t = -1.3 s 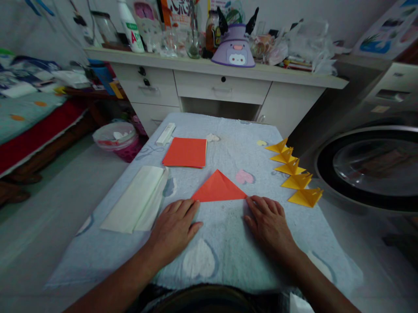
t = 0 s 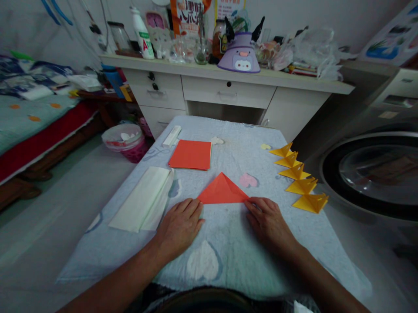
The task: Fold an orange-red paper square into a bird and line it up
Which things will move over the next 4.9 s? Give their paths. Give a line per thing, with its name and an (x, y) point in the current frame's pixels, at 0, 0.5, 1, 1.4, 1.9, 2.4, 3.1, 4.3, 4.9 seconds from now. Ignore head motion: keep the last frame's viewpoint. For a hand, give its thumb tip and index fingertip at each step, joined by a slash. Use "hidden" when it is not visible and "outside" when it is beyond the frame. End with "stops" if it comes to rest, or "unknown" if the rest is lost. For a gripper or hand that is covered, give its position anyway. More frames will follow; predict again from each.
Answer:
orange-red origami paper sheet: (222, 190) (223, 191) (230, 178) (237, 180) (226, 196) (224, 195) (227, 199) (226, 188) (227, 184)
left hand: (201, 218)/(204, 208) (197, 208)/(199, 194) (204, 180)/(202, 184) (212, 170)/(209, 174) (211, 182)/(208, 173) (212, 190)/(214, 177) (212, 191)/(219, 180) (210, 185)/(214, 177) (208, 186)/(214, 178)
right hand: (249, 214)/(243, 204) (246, 203)/(243, 189) (261, 184)/(255, 185) (274, 176)/(258, 177) (246, 196)/(239, 192) (233, 203)/(226, 193) (245, 194)/(247, 182) (245, 195)/(243, 185) (249, 193)/(243, 188)

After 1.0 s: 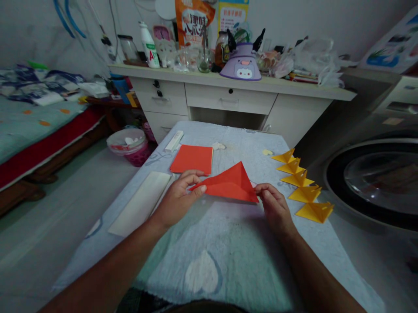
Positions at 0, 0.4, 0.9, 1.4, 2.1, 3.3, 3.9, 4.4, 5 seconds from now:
orange-red origami paper sheet: (231, 184) (238, 186) (227, 202) (225, 201) (228, 206) (227, 194) (228, 191) stops
left hand: (205, 186)/(203, 190) (213, 176)/(210, 180) (212, 188)/(209, 179) (213, 196)/(215, 183) (213, 197)/(220, 185) (211, 191)/(216, 183) stops
right hand: (263, 191)/(256, 192) (277, 183)/(259, 184) (248, 203)/(240, 198) (235, 210)/(228, 200) (247, 201)/(249, 188) (246, 202)/(245, 191) (250, 200)/(245, 195) (249, 201)/(243, 195) (253, 201)/(245, 197)

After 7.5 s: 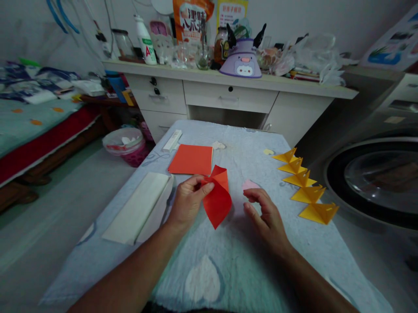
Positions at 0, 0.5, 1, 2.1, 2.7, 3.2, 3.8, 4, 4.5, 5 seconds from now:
orange-red origami paper sheet: (217, 197) (223, 203) (228, 199) (239, 195) (239, 195) (238, 202) (239, 204) (240, 203) (241, 206) (235, 194)
left hand: (213, 184)/(210, 187) (220, 190)/(218, 190) (226, 195)/(223, 197) (234, 202)/(230, 202) (239, 208)/(239, 208) (234, 199)/(233, 200) (239, 211)/(232, 204) (238, 212)/(234, 205) (236, 212)/(237, 211) (231, 198)/(231, 199)
right hand: (248, 205)/(244, 194) (234, 217)/(230, 199) (232, 215)/(228, 204) (242, 207)/(236, 200) (243, 204)/(239, 205) (238, 210)/(232, 205) (237, 211)/(235, 207) (239, 210)/(237, 206) (251, 198)/(251, 200) (240, 208)/(237, 211)

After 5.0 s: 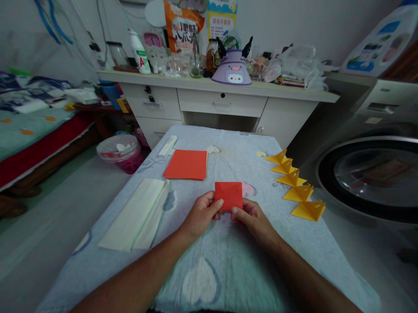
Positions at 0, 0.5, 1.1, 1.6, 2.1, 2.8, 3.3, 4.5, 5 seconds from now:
left hand: (225, 200)/(226, 201) (226, 202)/(225, 203) (224, 200)/(224, 196) (224, 200)/(221, 192) (219, 198)/(216, 187) (222, 200)/(216, 186) (224, 201)/(221, 186) (219, 206)/(218, 190) (217, 205)/(218, 189)
right hand: (233, 209)/(231, 212) (237, 205)/(239, 214) (235, 204)/(233, 207) (237, 209)/(234, 206) (237, 207)/(236, 207) (235, 208)/(232, 206) (236, 205)/(234, 203) (236, 206)/(239, 193) (238, 204)/(237, 196)

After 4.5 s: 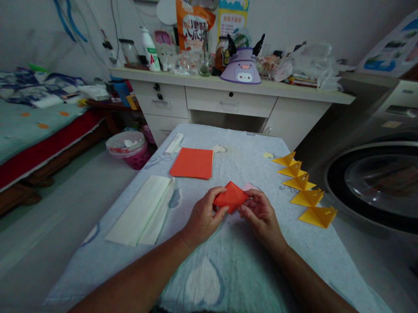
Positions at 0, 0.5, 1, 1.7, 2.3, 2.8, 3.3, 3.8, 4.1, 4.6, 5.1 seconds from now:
left hand: (224, 207)/(225, 191) (222, 206)/(224, 189) (221, 206)/(229, 193) (226, 211)/(229, 201) (224, 209)/(229, 202) (222, 205)/(227, 202) (226, 208)/(233, 204) (226, 209)/(229, 209) (227, 211)/(231, 206) (227, 212)/(234, 205) (227, 211)/(237, 205)
right hand: (242, 208)/(246, 195) (245, 206)/(244, 197) (245, 207)/(244, 207) (242, 209)/(239, 208) (245, 205)/(245, 198) (248, 202)/(250, 198) (247, 205)/(246, 197) (246, 207)/(244, 196) stops

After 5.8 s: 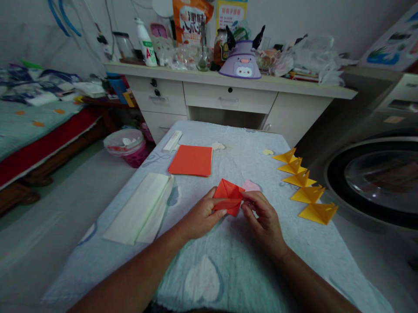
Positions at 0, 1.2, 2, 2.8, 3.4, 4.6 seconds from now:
left hand: (226, 210)/(239, 204) (229, 209)/(239, 200) (224, 210)/(227, 210) (221, 207)/(226, 209) (222, 210)/(233, 197) (221, 211)/(234, 198)
right hand: (245, 206)/(240, 195) (244, 207)/(241, 196) (245, 210)/(240, 211) (248, 205)/(246, 205) (249, 202)/(249, 204) (242, 212)/(234, 205)

